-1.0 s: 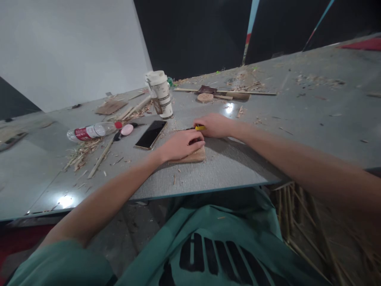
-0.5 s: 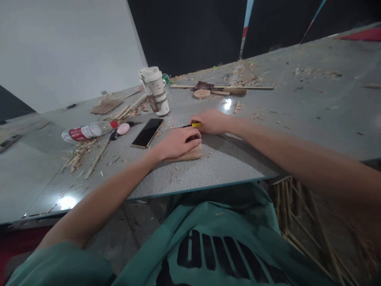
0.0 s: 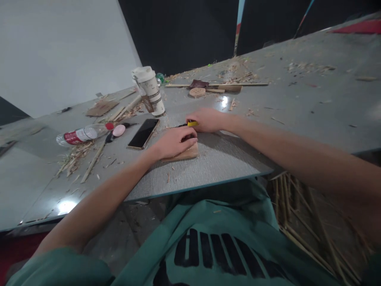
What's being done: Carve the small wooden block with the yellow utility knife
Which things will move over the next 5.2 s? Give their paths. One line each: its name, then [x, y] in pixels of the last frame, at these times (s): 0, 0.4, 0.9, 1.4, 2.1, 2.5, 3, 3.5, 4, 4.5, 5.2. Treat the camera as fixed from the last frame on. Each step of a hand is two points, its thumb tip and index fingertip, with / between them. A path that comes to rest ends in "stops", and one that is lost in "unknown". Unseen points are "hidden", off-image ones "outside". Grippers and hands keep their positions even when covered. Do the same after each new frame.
small carved wooden block: [185, 153] [185, 153] [185, 152] [185, 148] [186, 146] [193, 143] [192, 140] [192, 140] [191, 143] [192, 148] [193, 153]
left hand: [195, 140]/[196, 141] [195, 139]/[195, 141] [196, 140]/[197, 142] [197, 154]/[199, 139] [196, 156]/[199, 138] [198, 150]/[205, 135] [197, 143]/[201, 131] [195, 141]/[202, 133] [198, 142]/[202, 134] [198, 143]/[202, 138] [200, 147]/[202, 144]

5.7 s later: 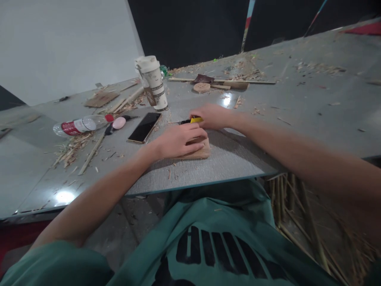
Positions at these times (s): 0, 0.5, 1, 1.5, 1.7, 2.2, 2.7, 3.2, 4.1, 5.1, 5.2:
small carved wooden block: [195, 150] [196, 150] [196, 150] [197, 151] [197, 149] [196, 145] [197, 141] [189, 119] [178, 121] stops
left hand: [203, 144]/[206, 141] [205, 144]/[207, 141] [205, 145]/[207, 140] [204, 145]/[206, 141] [204, 145]/[206, 141] [209, 156]/[208, 139] [206, 150]/[208, 130] [199, 122]/[197, 116] [184, 114]/[182, 107] [180, 101]/[178, 105] [180, 102]/[177, 105]

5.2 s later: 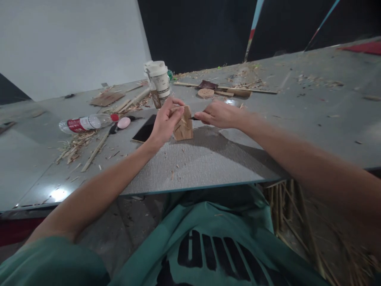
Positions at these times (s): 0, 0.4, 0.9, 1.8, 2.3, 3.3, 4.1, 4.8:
yellow utility knife: [205, 118] [207, 122] [209, 126] [213, 130] [214, 130] [211, 128] [209, 130] [207, 132]
right hand: [191, 115]/[212, 123] [190, 115]/[212, 127] [189, 118]/[210, 130] [189, 123]/[210, 131] [192, 125]/[214, 132] [193, 126]/[213, 132] [191, 128]/[212, 134] [192, 132]/[210, 135]

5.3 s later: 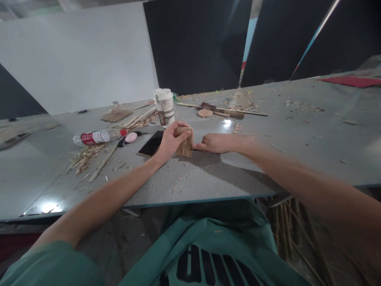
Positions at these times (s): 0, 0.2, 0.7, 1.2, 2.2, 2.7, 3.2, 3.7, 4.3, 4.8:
small carved wooden block: [185, 143] [184, 144] [184, 143] [184, 143] [180, 142] [180, 140] [181, 138] stops
yellow utility knife: [206, 149] [206, 150] [207, 152] [205, 154] [208, 152] [208, 151] [210, 154] [212, 140] stops
left hand: [190, 132]/[187, 129] [191, 132]/[187, 129] [192, 131]/[186, 131] [192, 130]/[186, 130] [178, 130]/[173, 126] [180, 133]/[170, 130] unknown
right hand: [189, 147]/[208, 152] [190, 148]/[208, 152] [188, 150]/[208, 154] [190, 156]/[207, 156] [193, 157]/[203, 154] [194, 158]/[204, 156] [196, 161]/[205, 156] [202, 146]/[195, 142] [201, 144]/[206, 147] [201, 140]/[206, 146]

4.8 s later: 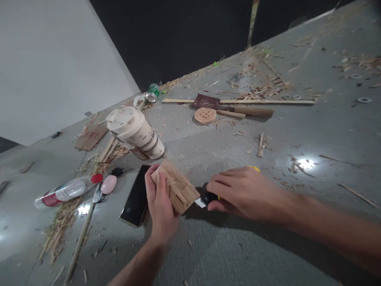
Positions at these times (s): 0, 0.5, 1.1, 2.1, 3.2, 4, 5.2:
small carved wooden block: [177, 188] [171, 182] [180, 191] [187, 194] [189, 200] hidden [192, 202]
yellow utility knife: [224, 191] [230, 182] [227, 175] [226, 193] [233, 176] [228, 177] [228, 181]
left hand: [162, 168]/[161, 167] [154, 170]/[156, 171] [166, 170]/[165, 172] [179, 175]/[181, 172] [182, 176]/[183, 175] unknown
right hand: [208, 208]/[216, 198] [211, 184]/[221, 182] [211, 176]/[221, 178] [210, 199]/[216, 196] [220, 180]/[221, 175] [216, 183]/[221, 177] [215, 184]/[222, 180]

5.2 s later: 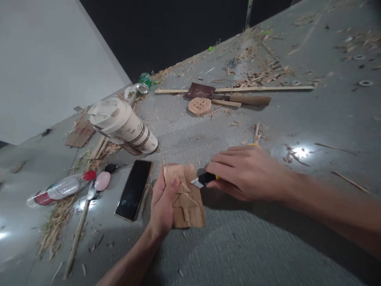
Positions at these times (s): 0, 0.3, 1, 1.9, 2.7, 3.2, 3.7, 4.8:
small carved wooden block: [185, 196] [188, 200] [185, 195] [182, 193] [187, 202] [187, 196] [186, 195] [172, 192]
yellow utility knife: [221, 173] [234, 149] [222, 183] [222, 187] [223, 182] [222, 185] [227, 165] [233, 133]
left hand: [180, 177]/[182, 174] [184, 180]/[187, 178] [178, 174]/[182, 172] [171, 172]/[171, 169] [178, 175]/[181, 177] [174, 172]/[175, 171] [176, 175]/[177, 173] [166, 171]/[175, 162]
right hand: [208, 178]/[216, 173] [218, 151]/[225, 152] [206, 189]/[214, 184] [208, 198]/[212, 190] [210, 192]/[213, 181] [209, 196]/[214, 185] [214, 167]/[218, 162] [210, 103]/[213, 91]

